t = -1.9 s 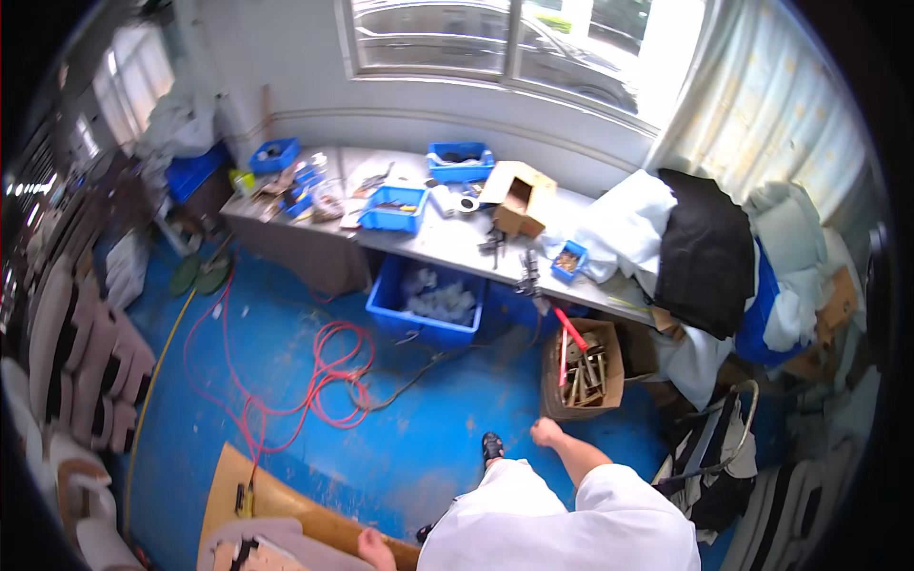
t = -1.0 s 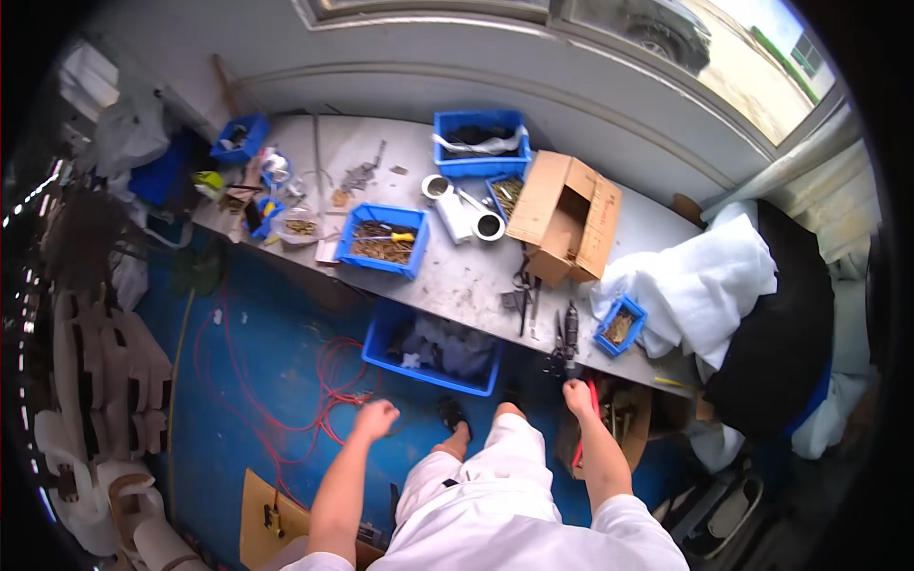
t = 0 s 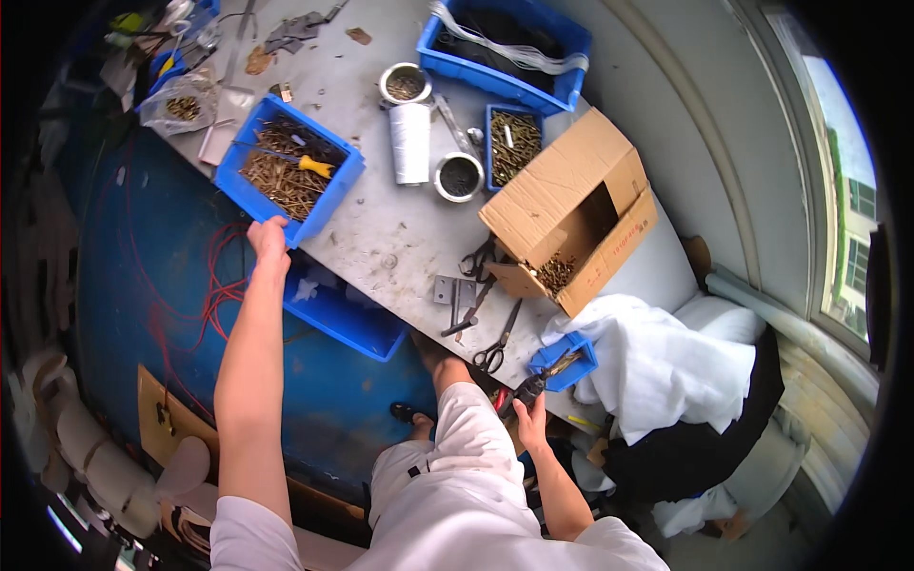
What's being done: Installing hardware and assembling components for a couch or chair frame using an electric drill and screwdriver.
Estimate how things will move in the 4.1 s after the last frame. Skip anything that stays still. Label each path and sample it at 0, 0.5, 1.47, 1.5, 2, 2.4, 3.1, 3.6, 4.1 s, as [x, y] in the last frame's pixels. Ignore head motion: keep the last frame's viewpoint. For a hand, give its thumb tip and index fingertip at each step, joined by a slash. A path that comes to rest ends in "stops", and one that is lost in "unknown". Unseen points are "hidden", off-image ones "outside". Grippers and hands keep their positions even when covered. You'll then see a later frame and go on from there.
black electric drill: [530, 390] [468, 364] [219, 466] [215, 465] [172, 467] [169, 476] [224, 522] stops
blue plastic bin of screws: [290, 170] [288, 427] [205, 526] [200, 525] [165, 520] stops
yellow-handled screwdriver: [300, 161] [300, 161] [300, 161] [300, 161] [300, 161] [169, 505] [242, 570] [242, 564] outside
left hand: [279, 220]/[274, 218] [316, 459]/[314, 453] [242, 537]/[240, 532] [231, 534]/[229, 530] [175, 518]/[175, 530] [163, 495]/[167, 495] [239, 566]/[239, 564] outside/[252, 570] [278, 568]/outside
right hand: [513, 400]/[523, 388] [472, 382]/[472, 356] [221, 462]/[228, 460] [214, 461]/[221, 459] [172, 466]/[177, 462] [170, 477]/[174, 471] [225, 520]/[217, 513] [247, 561]/[246, 556] outside

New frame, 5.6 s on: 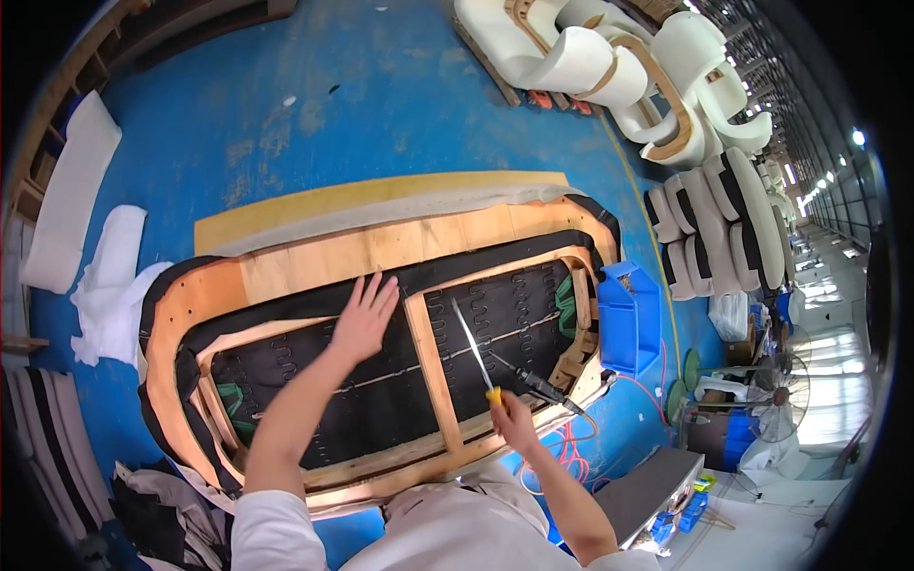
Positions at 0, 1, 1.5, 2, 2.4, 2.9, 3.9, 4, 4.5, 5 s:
black electric drill: [540, 385] [540, 385] [531, 378] [554, 428] [578, 435] [557, 418] [524, 355] [522, 350] [515, 341] [515, 342]
long brass screw: hidden hidden hidden hidden hidden [504, 349] [501, 272] stops
left hand: [382, 326]/[395, 290] [391, 338]/[390, 296] [446, 341]/[446, 323] [626, 314]/[622, 312] [629, 308]/[624, 306] [511, 353]/[511, 348] [496, 278]/[499, 286] [493, 272]/[497, 280] [493, 265]/[495, 272] [466, 293]/[489, 254]
right hand: [493, 404]/[493, 402] [481, 415]/[487, 408] [526, 394]/[531, 374] [557, 448]/[552, 421] [580, 457]/[575, 429] [566, 429]/[550, 400] [515, 377]/[525, 341] [513, 372]/[523, 335] [507, 362]/[517, 325] [508, 359]/[519, 324]

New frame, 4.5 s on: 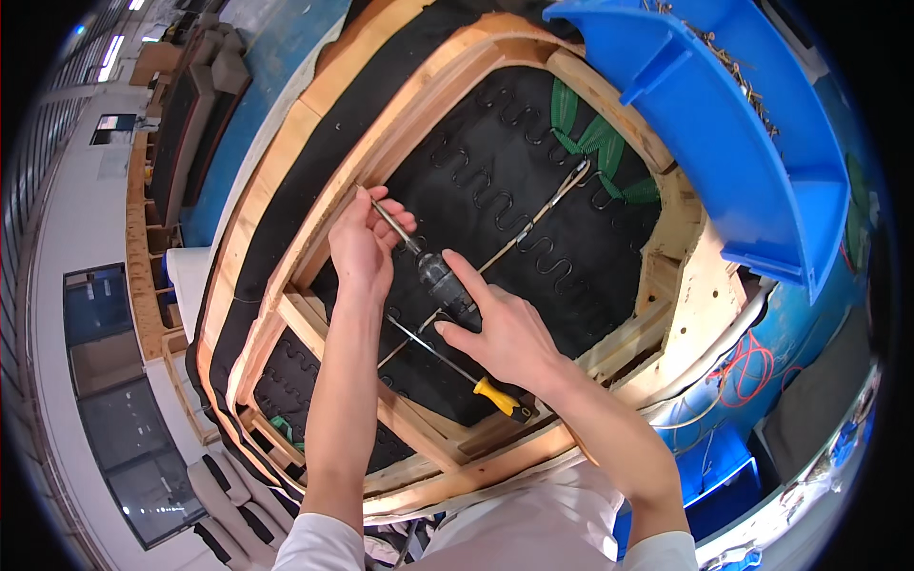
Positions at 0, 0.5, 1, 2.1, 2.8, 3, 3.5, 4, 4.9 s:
left hand: [364, 191]/[387, 192] [358, 252]/[328, 191] [334, 242]/[340, 192] [338, 254]/[348, 201] [341, 257]/[351, 204] unknown
right hand: [451, 332]/[457, 255] [458, 324]/[461, 251] [463, 320]/[472, 252] [461, 318]/[476, 249] [460, 321]/[466, 248] [460, 322]/[467, 249] [458, 317]/[464, 245] [454, 309]/[458, 237] [454, 307]/[466, 236]

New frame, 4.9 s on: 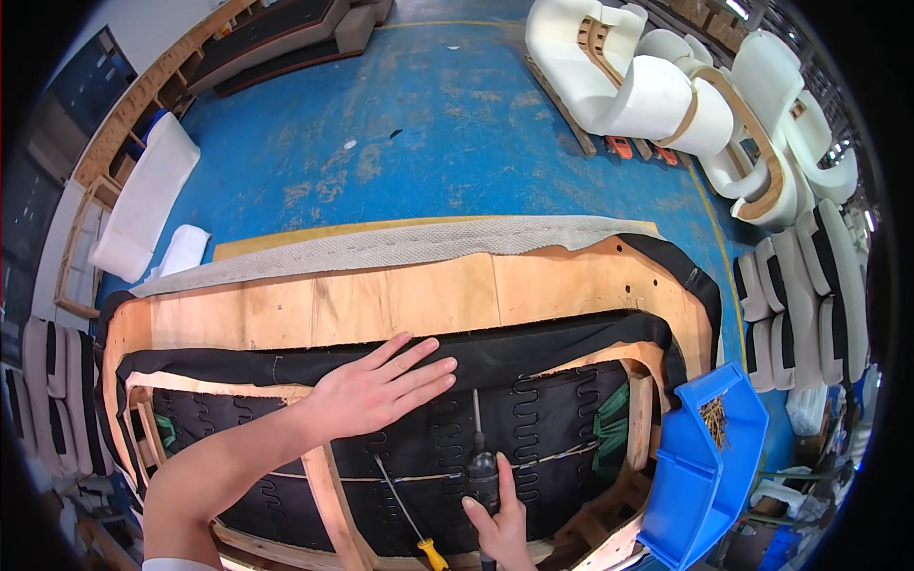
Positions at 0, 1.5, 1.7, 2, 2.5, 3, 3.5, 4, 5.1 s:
black electric drill: [484, 481] [483, 470] [480, 468] [479, 466] [484, 465] [490, 453] [485, 455] [476, 452] outside
left hand: [399, 395]/[448, 376] [404, 390]/[448, 366] [400, 381]/[436, 344] [400, 377]/[434, 340] [404, 375]/[435, 340] [422, 371]/[446, 332] [405, 370]/[436, 336] [398, 369]/[429, 340] [673, 400]/[673, 395]
right hand: [466, 500]/[502, 455] [467, 490]/[502, 444] [465, 487]/[501, 441] [464, 485]/[501, 439] [465, 484]/[502, 438] [473, 473]/[505, 430] [466, 475]/[503, 429] [459, 475]/[498, 425] outside

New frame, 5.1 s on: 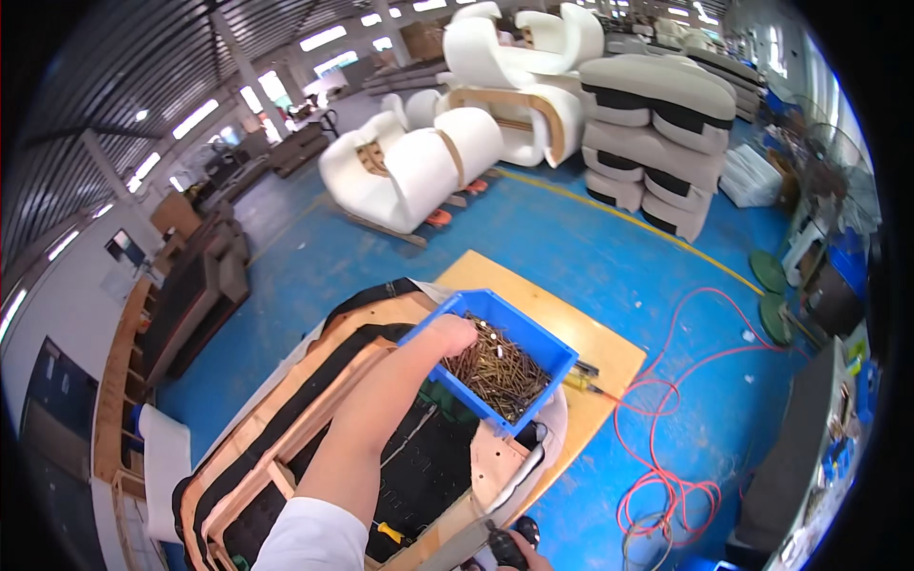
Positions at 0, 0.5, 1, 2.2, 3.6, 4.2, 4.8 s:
black electric drill: [506, 548] [516, 535] [469, 553] outside [270, 547] [278, 549] [278, 546]
long brass screw: hidden hidden hidden [252, 528] [243, 501] hidden hidden
left hand: [455, 346]/[456, 343] [450, 346]/[451, 343] [358, 464]/[364, 454] [256, 533]/[259, 533] [231, 497]/[219, 478] [234, 517]/[236, 510] [239, 523]/[235, 503]
right hand: [498, 569]/[511, 532] [508, 561]/[521, 523] outside/[467, 535] outside [270, 561]/[273, 532] stops

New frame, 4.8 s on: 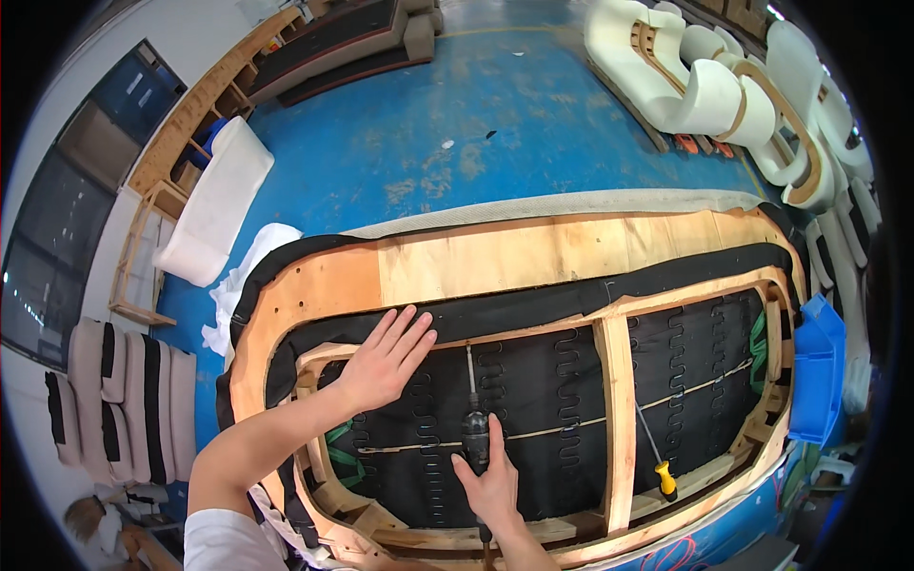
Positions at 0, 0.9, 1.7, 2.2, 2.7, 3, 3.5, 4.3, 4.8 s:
black electric drill: [477, 441] [479, 432] [481, 425] [481, 422] [481, 420] [481, 418] [489, 416] [647, 554] [735, 523]
left hand: [403, 364]/[431, 332] [399, 343]/[415, 317] [395, 340]/[409, 317] unknown
right hand: [455, 459]/[497, 414] [458, 450]/[498, 407] [461, 445]/[500, 403] [462, 441]/[500, 399] [461, 438]/[500, 396] [462, 437]/[501, 394] [470, 443]/[502, 393] outside/[653, 530] [722, 548]/[741, 506]

